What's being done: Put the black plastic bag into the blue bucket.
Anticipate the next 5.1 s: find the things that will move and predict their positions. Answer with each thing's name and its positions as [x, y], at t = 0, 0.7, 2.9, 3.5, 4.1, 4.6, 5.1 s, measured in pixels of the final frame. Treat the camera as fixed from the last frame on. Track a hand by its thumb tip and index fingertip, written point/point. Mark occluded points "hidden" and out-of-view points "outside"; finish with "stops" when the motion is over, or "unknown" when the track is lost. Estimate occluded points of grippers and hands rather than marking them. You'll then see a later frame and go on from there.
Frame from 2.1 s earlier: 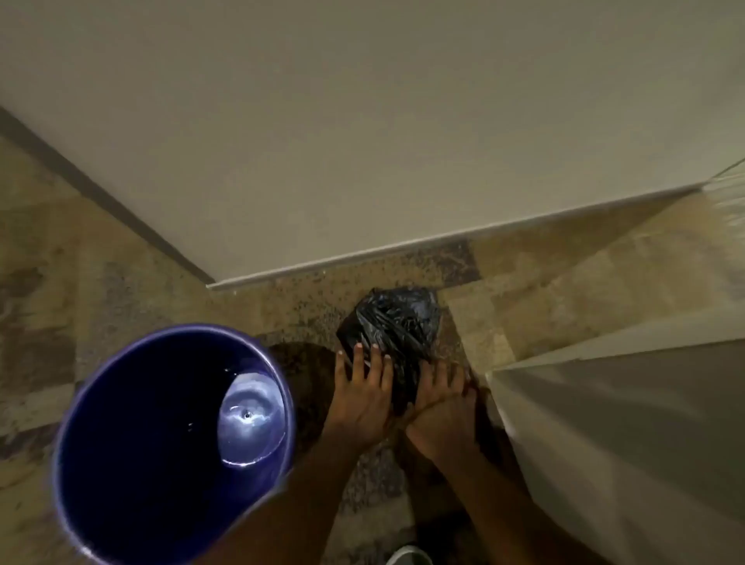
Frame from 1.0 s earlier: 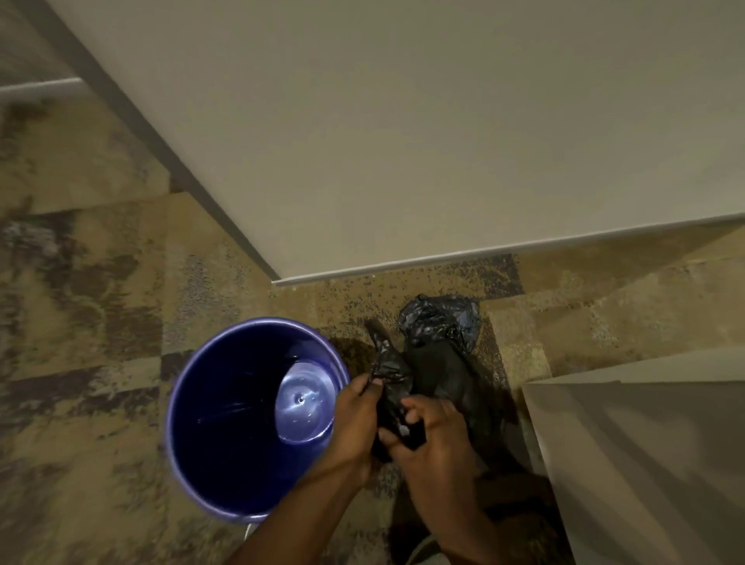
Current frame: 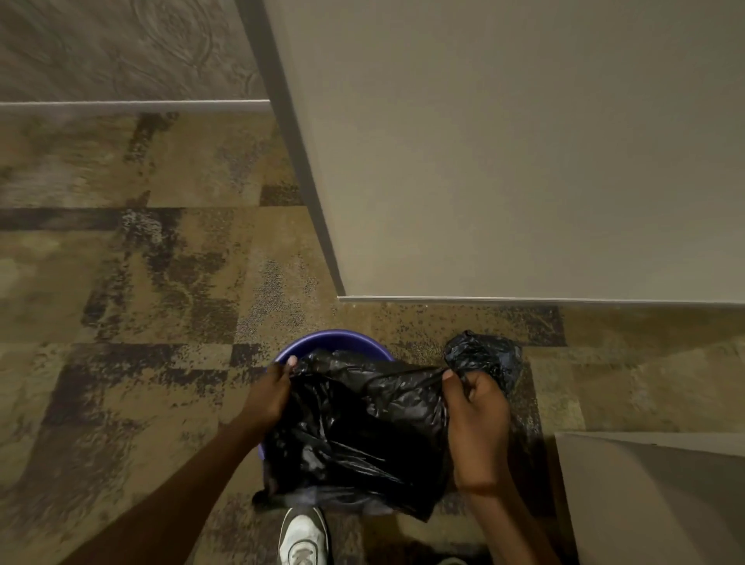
black plastic bag: [359, 433] [382, 415] [350, 422] [358, 447] [308, 472] [322, 435] [323, 436]
left hand: [292, 360]/[297, 372] [321, 400]/[324, 398] [306, 413]/[330, 425] [315, 531]/[320, 493] [288, 435]/[308, 442] [282, 416]/[276, 414] [284, 450]/[296, 452]
right hand: [444, 371]/[446, 398] [439, 374]/[414, 372] [312, 546]/[325, 513] [392, 408]/[367, 415] outside/[306, 523] [322, 469]/[338, 463] [362, 439]/[371, 477]

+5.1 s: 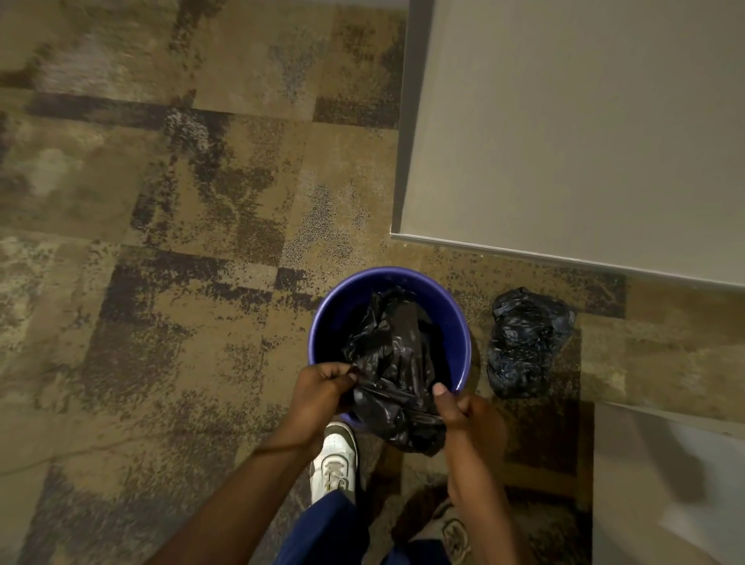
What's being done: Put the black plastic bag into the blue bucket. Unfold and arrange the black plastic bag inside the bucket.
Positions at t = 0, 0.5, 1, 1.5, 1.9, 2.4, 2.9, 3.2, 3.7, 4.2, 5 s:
black plastic bag: [393, 373] [370, 409] [360, 461] [382, 364] [385, 323] [382, 366] [385, 378] [393, 336] [404, 303] [397, 319] [393, 338]
left hand: [352, 380]/[367, 384] [340, 337]/[340, 358] [388, 375]/[368, 328] [378, 274]/[398, 282] [395, 396]/[404, 396] [343, 384]/[333, 346] [332, 313]/[338, 322] [313, 265]/[320, 280] [324, 243]/[332, 262] [331, 257]/[293, 278] [306, 338]/[303, 338]
right hand: [438, 383]/[444, 421] [396, 452]/[410, 420] [222, 516]/[243, 479] [394, 490]/[378, 448] [415, 293]/[414, 310] [485, 366]/[463, 366] [485, 346]/[473, 362] [481, 340]/[505, 344] [483, 288]/[488, 301] [470, 313]/[505, 342] [450, 417]/[443, 414]

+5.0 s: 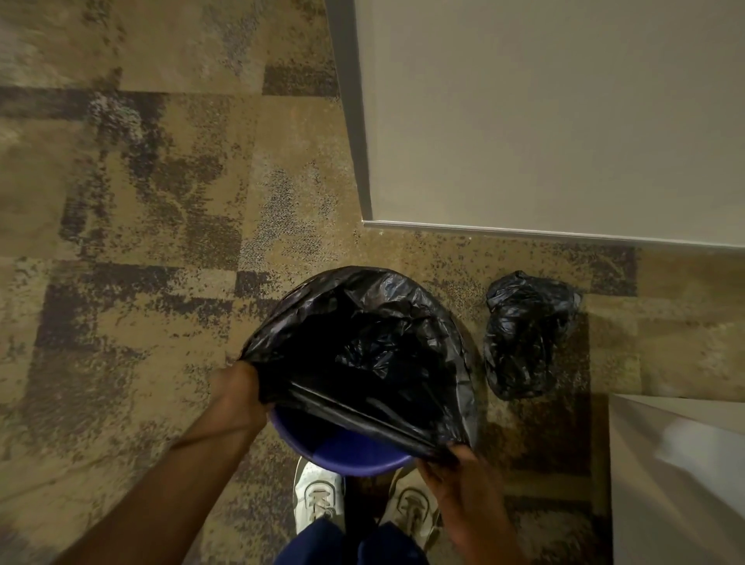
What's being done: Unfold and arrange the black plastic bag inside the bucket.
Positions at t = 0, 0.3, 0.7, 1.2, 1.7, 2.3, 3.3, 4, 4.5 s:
black plastic bag: [367, 355] [361, 378] [364, 368] [359, 365] [347, 375] [342, 372] [367, 362] [359, 369] [359, 369]
left hand: [258, 366]/[257, 364] [250, 365]/[257, 374] [251, 347]/[265, 371] [245, 320]/[255, 356] [262, 334]/[251, 340] [268, 321]/[259, 335] [279, 407]/[284, 406] [333, 389]/[303, 337] [330, 381]/[319, 329]
right hand: [442, 448]/[434, 445] [385, 469]/[409, 457] [400, 465]/[387, 464] [400, 460]/[400, 465] [330, 297]/[322, 267] [311, 251]/[306, 253] [375, 474]/[382, 480] [390, 395]/[416, 345] [396, 386]/[407, 340]

